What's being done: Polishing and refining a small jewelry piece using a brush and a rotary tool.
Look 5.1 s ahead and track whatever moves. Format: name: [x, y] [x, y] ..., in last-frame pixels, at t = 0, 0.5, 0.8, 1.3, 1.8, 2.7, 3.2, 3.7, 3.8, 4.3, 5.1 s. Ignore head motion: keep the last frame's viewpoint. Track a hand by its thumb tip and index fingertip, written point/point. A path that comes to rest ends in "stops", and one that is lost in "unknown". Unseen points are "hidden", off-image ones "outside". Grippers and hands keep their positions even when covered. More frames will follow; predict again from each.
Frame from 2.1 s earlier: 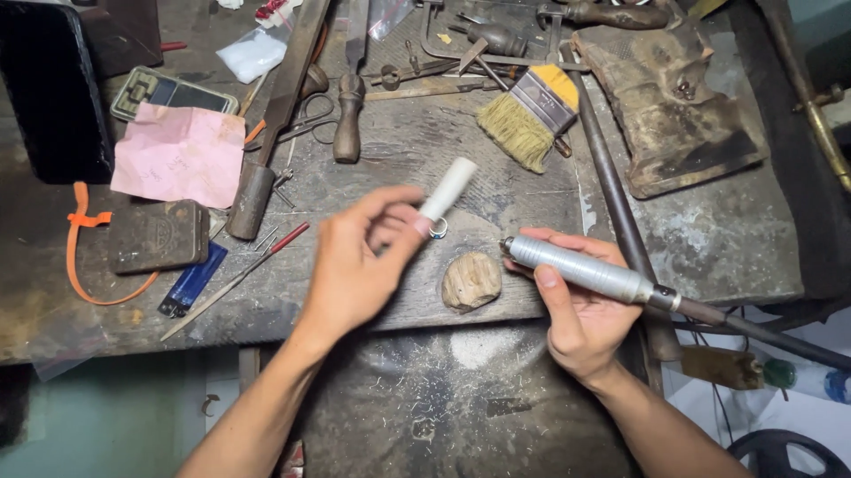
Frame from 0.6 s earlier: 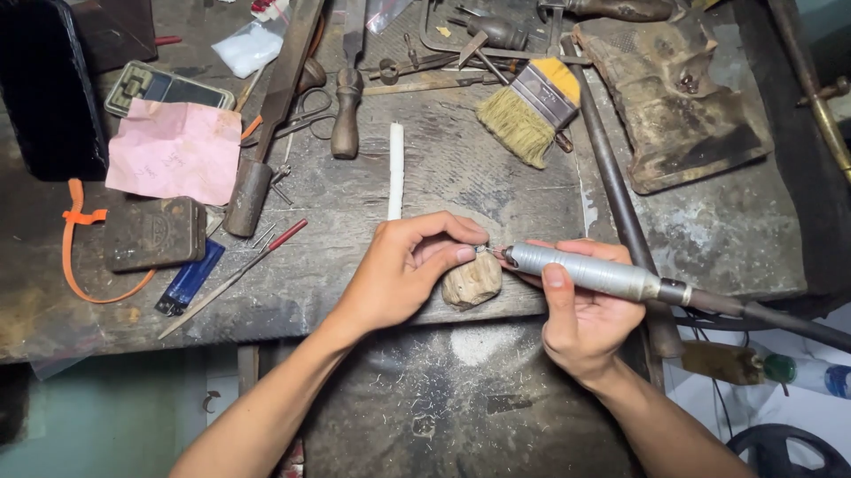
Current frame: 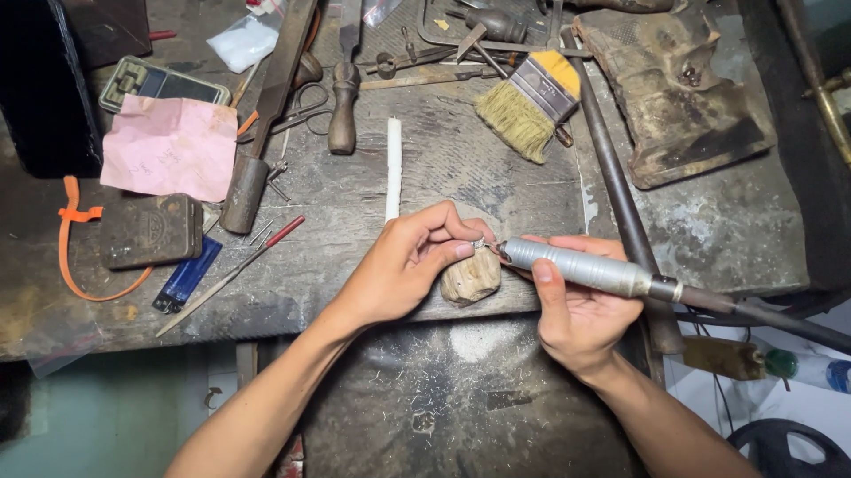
silver rotary tool handpiece: [578, 267] [574, 265] [572, 264] [569, 264] [568, 262] [565, 260] [563, 259] [564, 260] [564, 260] [561, 259] [598, 272]
right hand: [543, 257]/[559, 245] [524, 263]/[549, 242] [516, 260]/[539, 241] [514, 258]/[539, 244] [510, 259]/[537, 243] [507, 259]/[532, 243] [504, 256]/[527, 241] [503, 258]/[524, 242] [502, 257]/[522, 243] [498, 258]/[522, 242] [536, 261]/[556, 235]

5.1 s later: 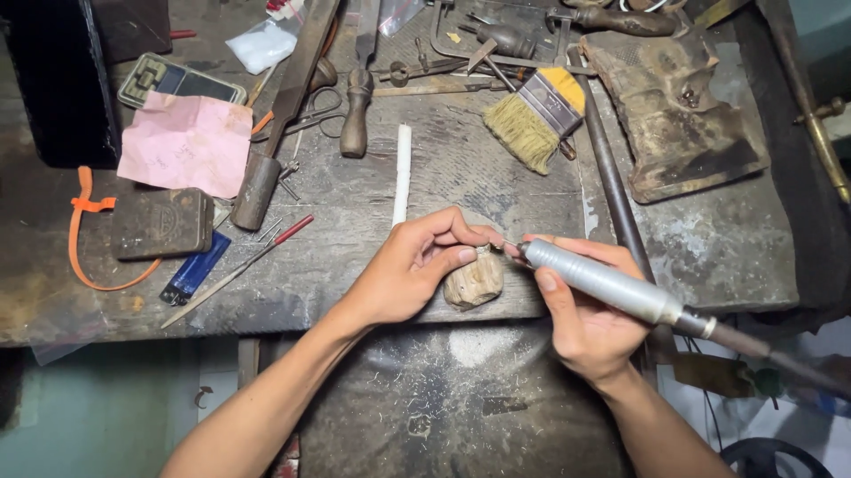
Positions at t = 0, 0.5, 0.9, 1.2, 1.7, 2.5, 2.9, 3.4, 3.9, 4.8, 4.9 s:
silver rotary tool handpiece: [598, 280] [595, 272] [590, 278] [592, 271] [588, 270] [563, 279] [566, 282] [596, 262] [604, 258] [582, 278] [582, 277]
white wax stick: [402, 183] [402, 183] [402, 183] [402, 183] [402, 183] [471, 232] [468, 228] [364, 192] stops
small silver ring: [481, 248] [474, 240] [475, 242] [457, 232] [447, 233] hidden hidden hidden [483, 248] stops
left hand: [480, 254]/[485, 249] [471, 252]/[468, 230] [470, 250]/[476, 228] [453, 236]/[465, 220] [419, 207]/[385, 179] [466, 251]/[474, 216] [460, 248]/[468, 212] [437, 241]/[470, 226] [476, 251]/[494, 224] [476, 255]/[486, 246] [476, 254]/[487, 247]
right hand: [539, 267]/[559, 243] [543, 263]/[564, 238] [552, 270]/[560, 248] [555, 264]/[560, 239] [548, 265]/[552, 241] [519, 279]/[533, 250] [525, 280]/[534, 253] [559, 258]/[576, 235] [585, 253]/[591, 236] [542, 266]/[557, 252] [540, 267]/[556, 254]

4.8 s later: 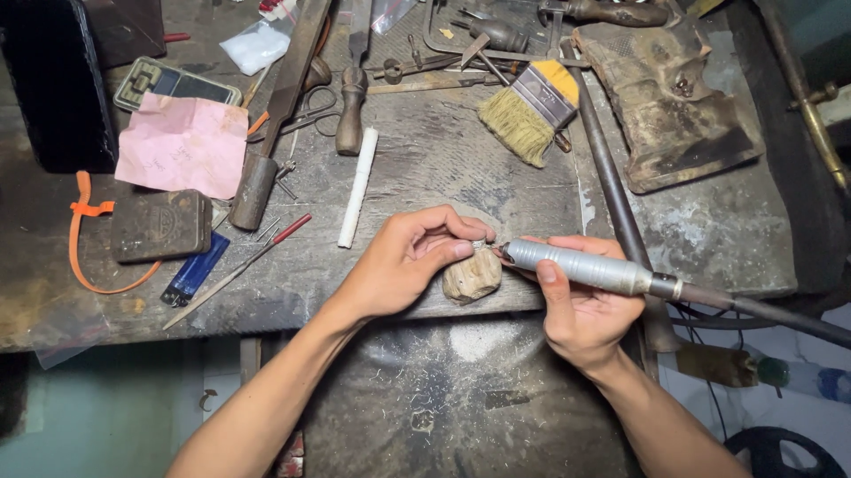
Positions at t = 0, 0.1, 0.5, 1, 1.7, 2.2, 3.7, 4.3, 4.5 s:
left hand: [472, 248]/[481, 239] [472, 247]/[482, 240] [473, 248]/[479, 242] [473, 249]/[476, 246] [470, 247]/[480, 240] [470, 250]/[476, 215] [471, 249]/[476, 241] stops

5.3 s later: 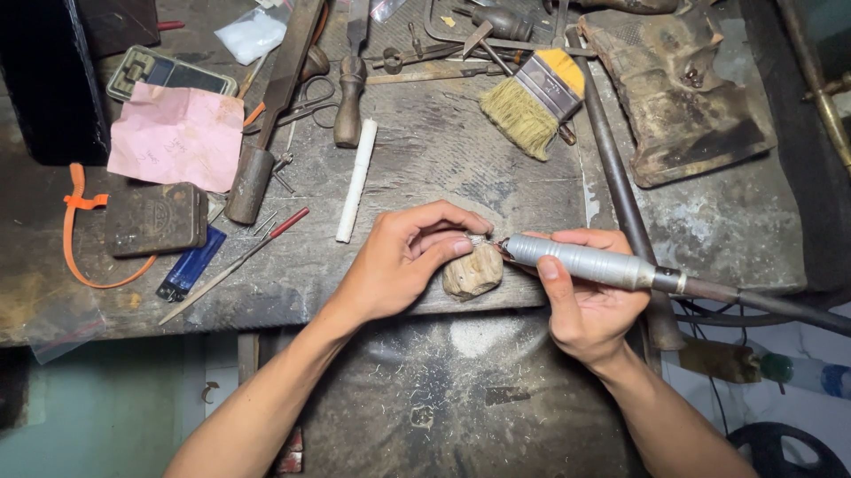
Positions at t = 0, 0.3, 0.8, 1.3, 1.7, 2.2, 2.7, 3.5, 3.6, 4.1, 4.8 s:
left hand: [469, 244]/[485, 229] [471, 248]/[482, 238] [472, 245]/[477, 241] [472, 244]/[472, 244] stops

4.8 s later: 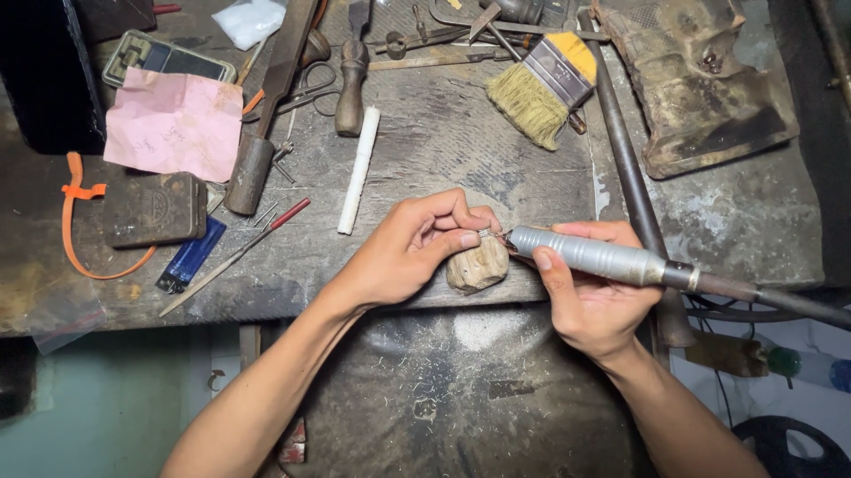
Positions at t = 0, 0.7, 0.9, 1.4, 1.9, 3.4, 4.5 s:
silver rotary tool handpiece: [586, 255] [585, 256] [584, 257] [586, 251] [587, 250] [583, 251] [614, 250]
right hand: [541, 243]/[567, 235] [530, 247]/[558, 235] [529, 246]/[558, 236] [536, 241]/[561, 231] [537, 240]/[563, 229] [521, 245]/[550, 233] [573, 244]/[593, 219]

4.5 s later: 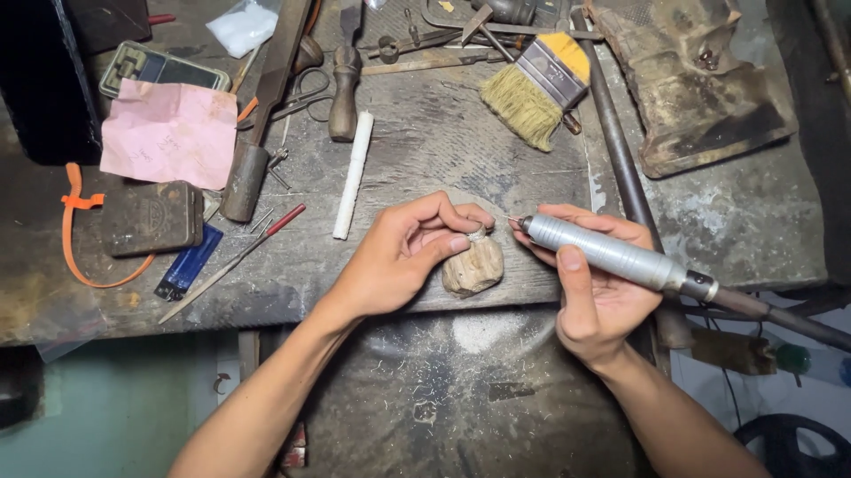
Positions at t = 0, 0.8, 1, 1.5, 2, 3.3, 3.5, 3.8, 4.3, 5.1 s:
silver rotary tool handpiece: [605, 252] [601, 243] [602, 243] [583, 259] [576, 266] [585, 255] [582, 254] [578, 239] [574, 241] [574, 244]
white wax stick: [354, 175] [354, 175] [354, 175] [445, 209] [453, 217] [390, 168] stops
small silver ring: [476, 234] [445, 222] [440, 215] hidden hidden [477, 236] stops
left hand: [465, 239]/[465, 239] [452, 229]/[462, 213] [384, 180]/[376, 191] [437, 222]/[442, 187] [442, 230]/[453, 197] [471, 240]/[479, 232] [473, 242]/[474, 237] stops
right hand: [564, 247]/[584, 221] [568, 241]/[588, 216] [568, 241]/[586, 217] [547, 261]/[566, 235] [540, 270]/[560, 243] [549, 247]/[566, 231] [546, 246]/[563, 230] [534, 237]/[552, 223] [523, 238]/[540, 226] [516, 244]/[537, 230]

